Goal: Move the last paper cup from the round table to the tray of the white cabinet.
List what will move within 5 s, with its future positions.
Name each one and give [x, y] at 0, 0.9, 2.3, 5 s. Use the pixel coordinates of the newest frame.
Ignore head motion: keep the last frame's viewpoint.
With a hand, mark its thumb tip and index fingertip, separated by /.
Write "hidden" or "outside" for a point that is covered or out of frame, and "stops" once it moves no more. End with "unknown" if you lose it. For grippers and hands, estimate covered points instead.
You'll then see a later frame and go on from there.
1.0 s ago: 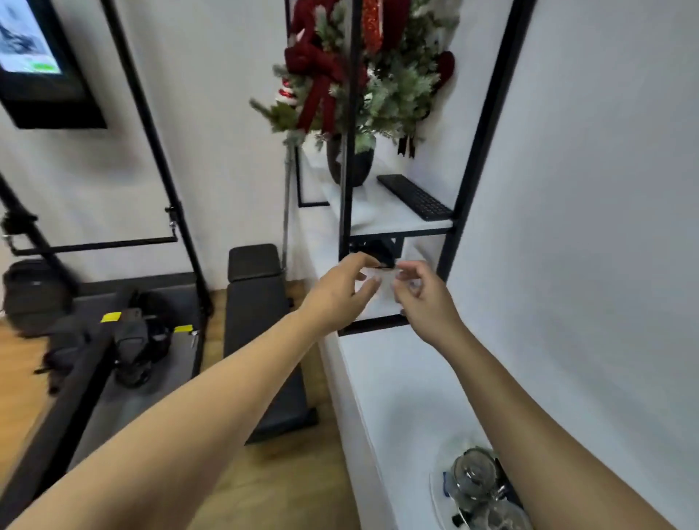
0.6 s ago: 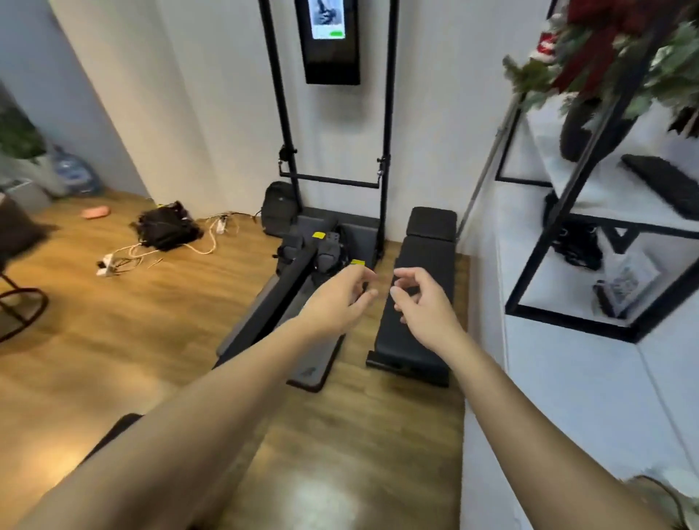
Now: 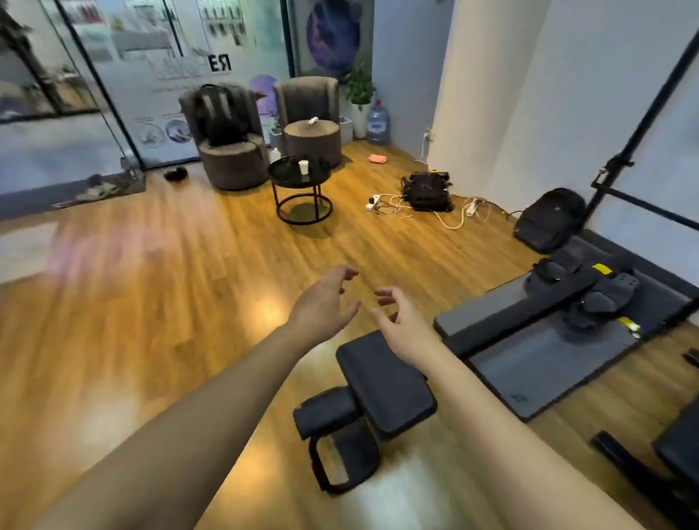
white paper cup: [304, 167] [304, 167] [304, 167] [362, 21]
left hand: [361, 299]/[357, 272] [206, 174]/[204, 159] [283, 122]/[282, 116] unknown
right hand: [372, 301]/[373, 288] [213, 159]/[218, 153] [287, 112]/[290, 111] [356, 21]/[370, 19]

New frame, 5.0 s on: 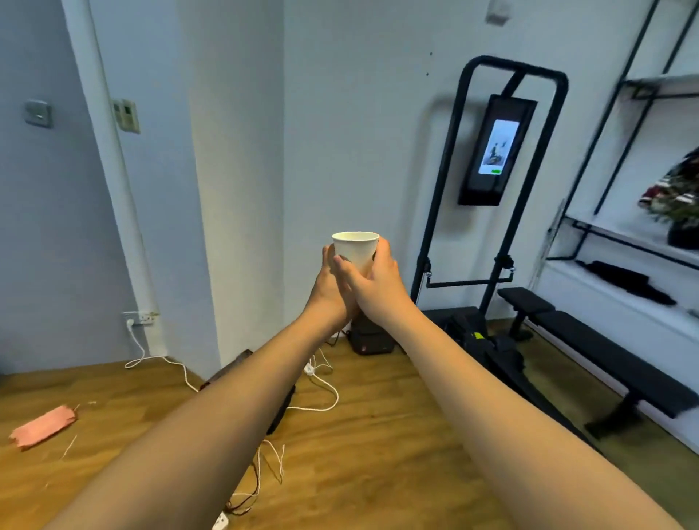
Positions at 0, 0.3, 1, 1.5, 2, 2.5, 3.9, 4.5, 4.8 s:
white paper cup: [356, 251] [468, 278] outside outside outside outside outside outside outside
right hand: [335, 255]/[361, 239] [447, 286]/[478, 266] outside outside outside outside outside outside outside

